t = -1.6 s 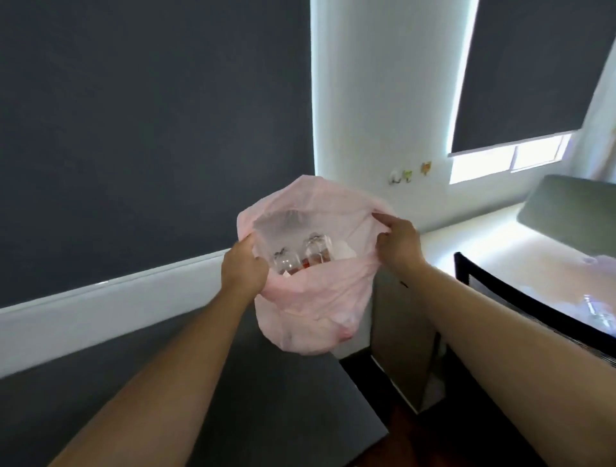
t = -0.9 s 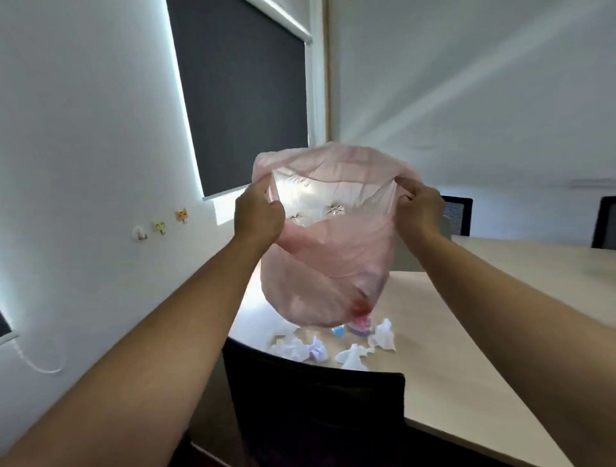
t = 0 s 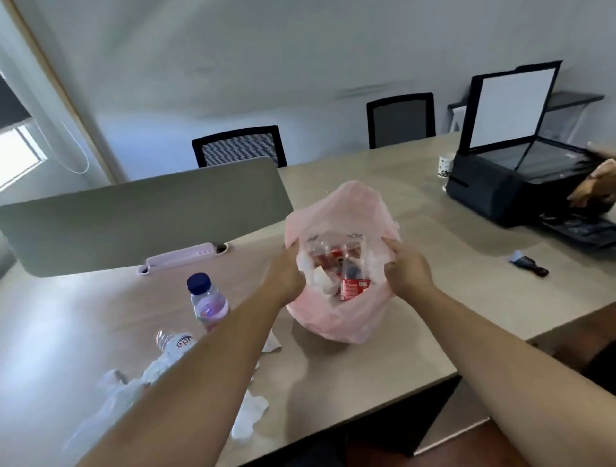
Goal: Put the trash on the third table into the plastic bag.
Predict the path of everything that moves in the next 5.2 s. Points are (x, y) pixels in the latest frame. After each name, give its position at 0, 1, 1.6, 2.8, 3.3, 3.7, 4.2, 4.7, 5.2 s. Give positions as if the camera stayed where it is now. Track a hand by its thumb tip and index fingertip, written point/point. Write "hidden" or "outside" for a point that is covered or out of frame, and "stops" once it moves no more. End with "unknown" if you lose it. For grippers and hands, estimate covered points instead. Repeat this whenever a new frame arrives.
pink plastic bag: (341, 265) (344, 289) stops
pink-label bottle with dark blue cap: (209, 303) (209, 303) (209, 303) (209, 303) (209, 303) (218, 311) (224, 262) (345, 227) (339, 258)
crumpled bluish-white paper ball: (181, 427) (181, 427) (196, 412) (326, 304) hidden hidden hidden hidden hidden
twisted white tissue: (248, 412) (248, 412) (252, 401) (356, 305) stops
crumpled white tissue: (147, 451) (147, 451) (147, 451) (147, 451) (147, 451) (165, 451) (182, 334) (323, 274) (324, 297)
left hand: (293, 270)/(297, 235) (184, 358)/(181, 347) (191, 414)/(190, 417) (289, 283)/(290, 265) (139, 438)/(131, 387) (151, 457)/(160, 428) (167, 340)/(173, 336) (312, 281)/(315, 276) (310, 292)/(303, 283)
right hand: (396, 265)/(382, 236) (234, 357)/(229, 345) (252, 391)/(244, 399) (318, 262)/(308, 248) (201, 336)/(224, 281) (187, 326)/(215, 285) (202, 267)/(222, 235) (329, 229)/(350, 200) (330, 271)/(332, 240)

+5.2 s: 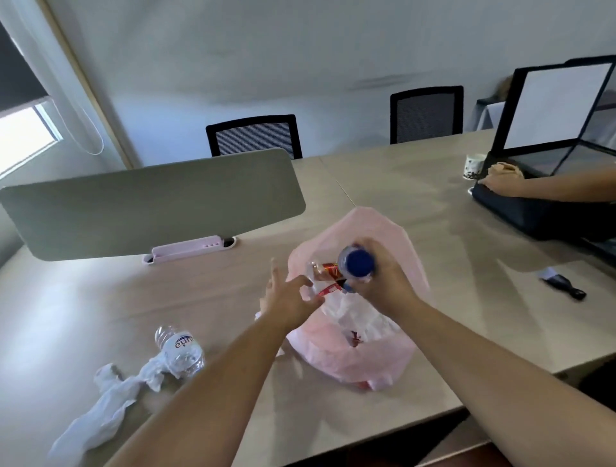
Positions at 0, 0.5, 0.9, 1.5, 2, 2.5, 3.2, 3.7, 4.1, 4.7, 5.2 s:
pink-label bottle with dark blue cap: (355, 265) (351, 291) (345, 290) stops
small clear water bottle with light blue cap: (180, 350) (180, 350) (180, 350) (180, 350) (180, 350) (180, 350) (180, 350) (165, 352) (172, 355) (212, 226) (382, 248)
long white tissue: (96, 416) (96, 416) (96, 416) (98, 386) (109, 337) (297, 243) (323, 299) (323, 299) (323, 299) hidden hidden
folded white tissue: (270, 344) (270, 344) (270, 344) (265, 330) (241, 315) (342, 237) (387, 281) (387, 281) (387, 281) (387, 281) hidden
small white tissue: (154, 372) (154, 372) (154, 372) (154, 372) (154, 372) hidden hidden (135, 374) (144, 383) (155, 282) (353, 271)
left hand: (320, 299)/(313, 288) (294, 298)/(301, 262) (258, 270)/(249, 254) (122, 419)/(117, 386) (93, 346)/(98, 349) (287, 257)/(289, 255) (241, 269)/(251, 264) (147, 380)/(147, 358) (154, 386)/(159, 383) (169, 278)/(179, 277) (325, 266)/(331, 261)
right hand: (345, 279)/(349, 245) (366, 299)/(342, 275) (315, 268)/(297, 255) (251, 353)/(243, 332) (235, 309)/(230, 317) (345, 240)/(335, 240) (311, 262)/(305, 258) (182, 374)/(189, 333) (199, 378)/(207, 359) (245, 261)/(257, 247) (388, 276)/(403, 263)

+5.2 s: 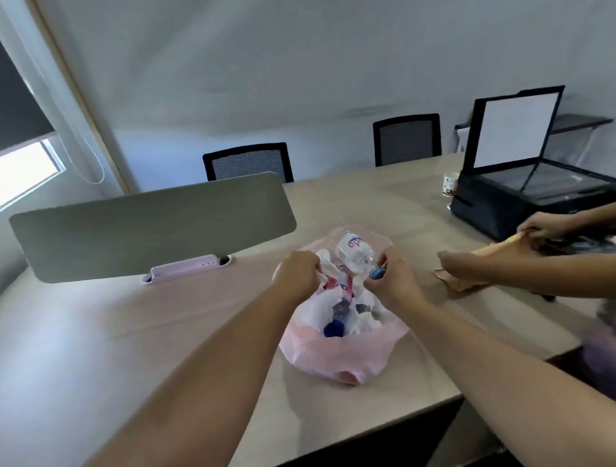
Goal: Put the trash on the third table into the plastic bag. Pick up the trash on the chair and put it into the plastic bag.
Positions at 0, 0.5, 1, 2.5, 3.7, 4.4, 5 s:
pink plastic bag: (342, 313) (342, 313) (326, 297) (187, 348) stops
small clear water bottle with light blue cap: (355, 252) (354, 300) (354, 300) hidden hidden hidden hidden
small white tissue: (325, 265) (301, 284) (301, 284) hidden hidden hidden hidden
left hand: (310, 273)/(316, 269) (303, 300)/(300, 278) (260, 291)/(265, 265) outside unknown
right hand: (366, 280)/(378, 268) (378, 286)/(381, 281) (368, 265)/(364, 246) (210, 408)/(201, 401) unknown

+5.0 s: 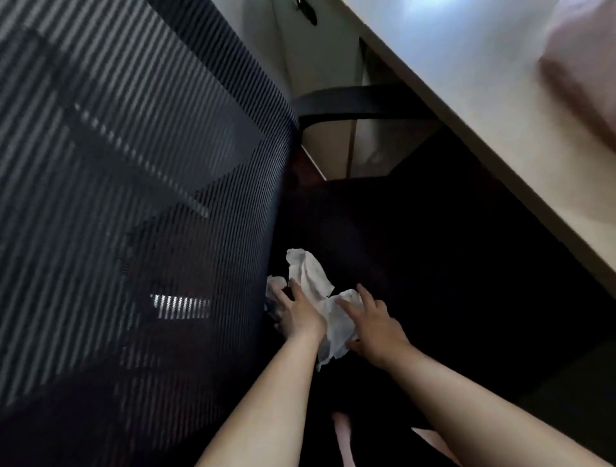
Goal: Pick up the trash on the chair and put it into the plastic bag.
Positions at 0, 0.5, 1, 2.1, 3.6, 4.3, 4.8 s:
black mesh office chair: (154, 231) (154, 231) (154, 231) (154, 231) (208, 130) (311, 263) (445, 274)
wide white tissue: (339, 323) (376, 304) (395, 289) hidden outside stops
bunch of white tissues: (300, 276) (306, 271) (330, 284) hidden outside stops
left hand: (317, 310)/(293, 276) (335, 284)/(330, 267) (317, 280)/(323, 277) unknown
right hand: (346, 339)/(337, 296) (398, 295)/(398, 298) (388, 306)/(377, 293) unknown

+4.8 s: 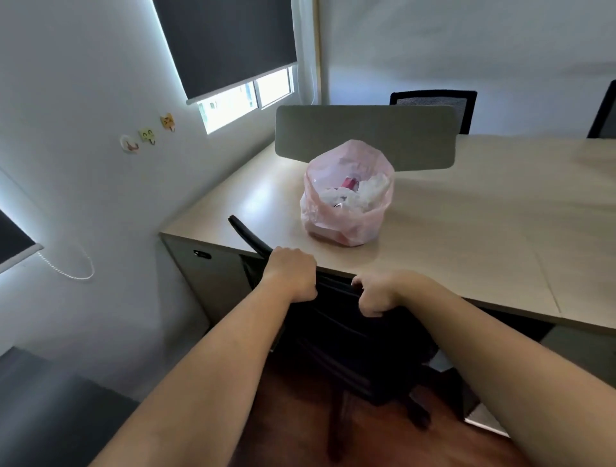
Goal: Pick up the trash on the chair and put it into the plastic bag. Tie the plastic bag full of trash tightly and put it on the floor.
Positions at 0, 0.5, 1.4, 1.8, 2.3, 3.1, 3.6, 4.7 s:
pink plastic bag: (346, 194) (346, 194) (346, 194) (347, 192) (348, 179) (353, 177) (345, 194) (349, 202)
black mesh office chair: (337, 318) (366, 312) (322, 285) stops
left hand: (310, 287)/(309, 279) (380, 274)/(367, 261) (320, 174)/(302, 169) (323, 190)/(321, 196) (310, 134)/(308, 129) (281, 122)/(279, 120) (292, 122)/(297, 117) (321, 127)/(326, 140)
right hand: (377, 315)/(350, 291) (430, 279)/(401, 280) (389, 182)/(390, 185) (391, 174)/(376, 182) (412, 145)/(407, 136) (458, 115)/(450, 108) (345, 166)/(347, 145) (351, 192)/(348, 198)

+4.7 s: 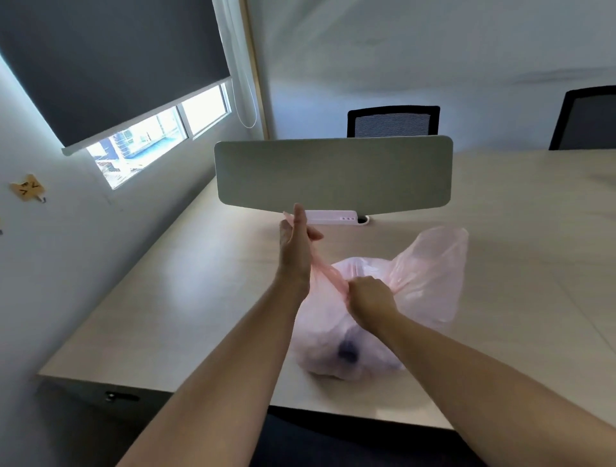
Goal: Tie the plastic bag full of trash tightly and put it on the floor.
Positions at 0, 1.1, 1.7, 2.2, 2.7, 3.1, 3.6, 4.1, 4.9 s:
pink plastic bag: (361, 318) (358, 322) (359, 334) (356, 333) (359, 339) (356, 337) (360, 342) stops
left hand: (301, 204)/(311, 223) (308, 255)/(324, 273) (317, 284)/(329, 274) (349, 253)/(356, 257) (317, 254)/(324, 260) (326, 254)/(335, 258) (337, 258)/(357, 259) (353, 280)/(353, 287) (356, 287)/(362, 284)
right hand: (354, 288)/(349, 296) (387, 255)/(423, 241) (372, 237)/(376, 254) (361, 263)/(344, 257) (367, 293)/(356, 296) (366, 258)/(366, 272) (347, 280)/(350, 294) (363, 279)/(359, 282) (371, 260)/(364, 269)

